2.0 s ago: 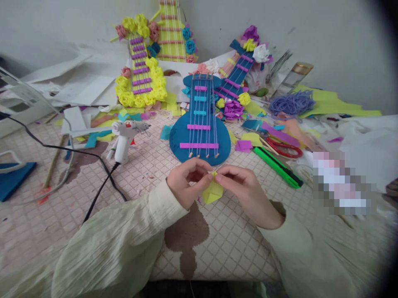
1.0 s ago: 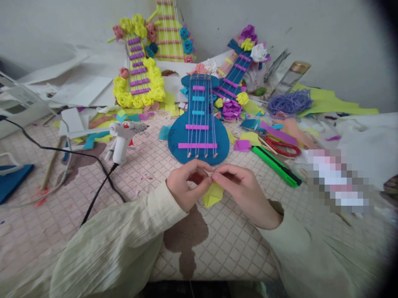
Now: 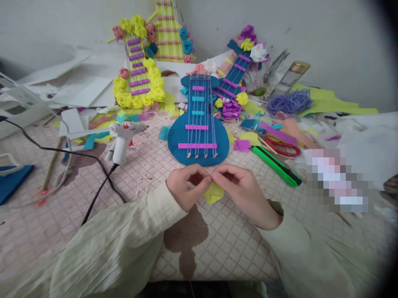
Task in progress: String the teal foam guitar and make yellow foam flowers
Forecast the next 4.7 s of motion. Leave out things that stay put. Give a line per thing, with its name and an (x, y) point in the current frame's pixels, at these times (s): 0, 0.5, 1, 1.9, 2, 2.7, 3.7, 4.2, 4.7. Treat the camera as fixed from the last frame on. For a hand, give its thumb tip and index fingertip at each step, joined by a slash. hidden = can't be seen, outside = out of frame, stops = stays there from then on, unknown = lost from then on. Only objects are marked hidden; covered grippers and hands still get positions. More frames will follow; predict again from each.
small yellow foam piece (petal): (213, 192) (213, 192) (213, 191) (213, 181) (212, 179) (213, 207) stops
left hand: (211, 179)/(209, 184) (211, 178)/(209, 184) (211, 177)/(209, 184) (211, 175)/(209, 179) (212, 174)/(208, 179) (208, 189)/(205, 189) (209, 225)/(208, 214) (209, 218)/(208, 217) (208, 213)/(205, 215)
right hand: (213, 173)/(211, 179) (213, 174)/(211, 178) (214, 173)/(213, 177) (216, 169)/(214, 172) (219, 164)/(215, 167) (230, 209)/(222, 211) (225, 219)/(219, 220) (223, 216)/(222, 219) (223, 214)/(225, 221)

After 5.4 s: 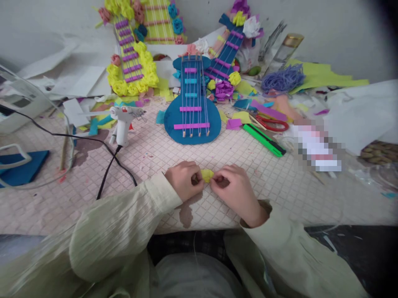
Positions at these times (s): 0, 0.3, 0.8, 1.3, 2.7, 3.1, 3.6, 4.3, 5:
small yellow foam piece (petal): (207, 175) (207, 176) (208, 176) (207, 176) (203, 166) (203, 173) stops
thin wooden toothpick: hidden hidden (212, 183) (216, 181) (220, 160) hidden hidden hidden hidden
left hand: (201, 181)/(198, 183) (200, 181)/(198, 181) (200, 182)/(198, 182) (196, 182)/(198, 181) (201, 162)/(203, 164) (203, 164)/(206, 164) (194, 185)/(200, 182) (198, 179)/(199, 180) (198, 178)/(196, 180)
right hand: (214, 180)/(218, 186) (213, 179)/(215, 181) (214, 189)/(207, 187) (219, 187)/(211, 187) (214, 164)/(212, 159) (214, 171)/(208, 175) (213, 181)/(209, 183) (210, 179)/(210, 182) (211, 179)/(212, 182)

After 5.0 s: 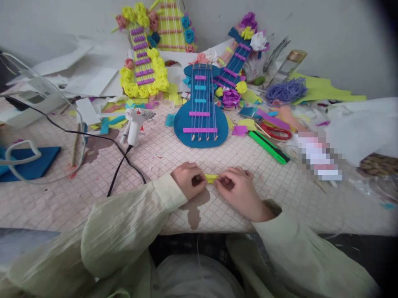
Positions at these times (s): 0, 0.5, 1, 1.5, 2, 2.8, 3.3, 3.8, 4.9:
small yellow foam piece (petal): (211, 178) (211, 178) (209, 178) (212, 179) (210, 179) (210, 177) (206, 178) (209, 164) (181, 149)
left hand: (206, 181)/(203, 183) (204, 180)/(202, 183) (203, 181)/(201, 178) (203, 180)/(201, 179) (200, 181)/(206, 176) (208, 179)/(208, 178) (209, 180)/(209, 174) (204, 164)/(203, 164) (175, 149)/(175, 152)
right hand: (218, 182)/(220, 186) (217, 181)/(221, 186) (217, 181)/(217, 183) (224, 186)/(215, 189) (222, 186)/(216, 186) (216, 177)/(213, 177) (216, 179)/(214, 178) (211, 165)/(207, 165) (219, 143)/(216, 148)

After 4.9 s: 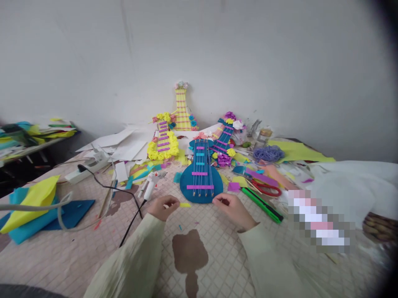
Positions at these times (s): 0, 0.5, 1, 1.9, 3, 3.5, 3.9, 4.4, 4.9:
small yellow foam piece (petal): (185, 204) (177, 206) (176, 205) (179, 204) (173, 206) hidden hidden hidden (170, 205)
green and black utility knife: (262, 204) (262, 204) (262, 204) (232, 235) (184, 215) stops
yellow foam rectangle: (182, 156) (182, 156) (182, 156) (182, 156) (182, 156) (182, 156) (180, 160) (178, 158) (200, 179)
left hand: (180, 204)/(180, 206) (171, 205)/(170, 205) (171, 204)/(170, 205) (172, 205)/(172, 205) (168, 197)/(170, 194) (171, 199)/(176, 194) (173, 201)/(178, 198) (173, 201)/(178, 198) (176, 198)/(177, 190)
right hand: (214, 200)/(213, 204) (222, 196)/(219, 193) (233, 196)/(230, 192) (232, 237)/(227, 222) (209, 178)/(207, 177) (180, 162)/(181, 158) (179, 160)/(179, 157) (183, 156)/(184, 160) (215, 178)/(209, 182)

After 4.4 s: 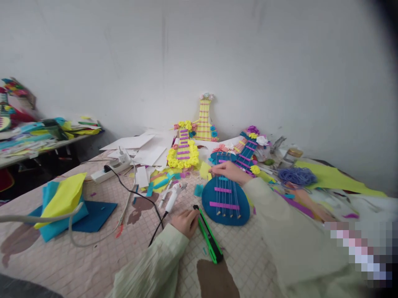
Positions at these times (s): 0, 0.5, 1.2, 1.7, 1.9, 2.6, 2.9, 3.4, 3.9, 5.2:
yellow foam rectangle: (205, 171) (238, 202) (204, 203) (184, 165) hidden hidden hidden (253, 208) (240, 213) hidden
left hand: (197, 217)/(201, 214) (206, 218)/(206, 207) (205, 197)/(198, 196) (189, 158)/(187, 157) (189, 154)/(188, 154) (207, 203)/(209, 202) (208, 197)/(207, 194) (242, 208)/(243, 207) (238, 211)/(233, 210) (231, 221)/(244, 218)
right hand: (212, 170)/(210, 174) (258, 205)/(247, 207) (254, 229)/(245, 228) (273, 218)/(268, 217) (269, 217)/(265, 217) (265, 223)/(260, 224) (265, 223)/(260, 223) (255, 214)/(246, 212) (254, 218)/(252, 225) (265, 172)/(268, 169)

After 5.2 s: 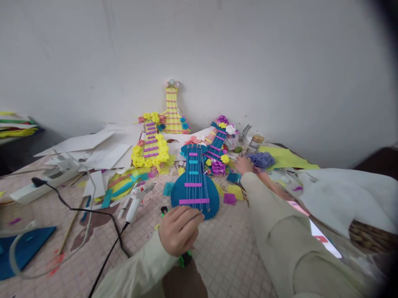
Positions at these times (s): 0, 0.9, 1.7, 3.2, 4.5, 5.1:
green and black utility knife: (180, 252) (180, 252) (180, 252) (178, 238) (184, 231) (179, 231)
yellow foam rectangle: hidden (211, 203) (207, 222) (165, 245) (169, 237) (167, 241)
left hand: (194, 224)/(206, 218) (205, 221)/(205, 203) (203, 217)/(202, 226) (155, 245)/(158, 231) (160, 237)/(162, 227) (159, 239)/(161, 232)
right hand: (234, 161)/(236, 158) (216, 194)/(216, 191) (219, 221)/(219, 220) (186, 257)/(180, 236) (197, 238)/(191, 225) (194, 241)/(189, 226)

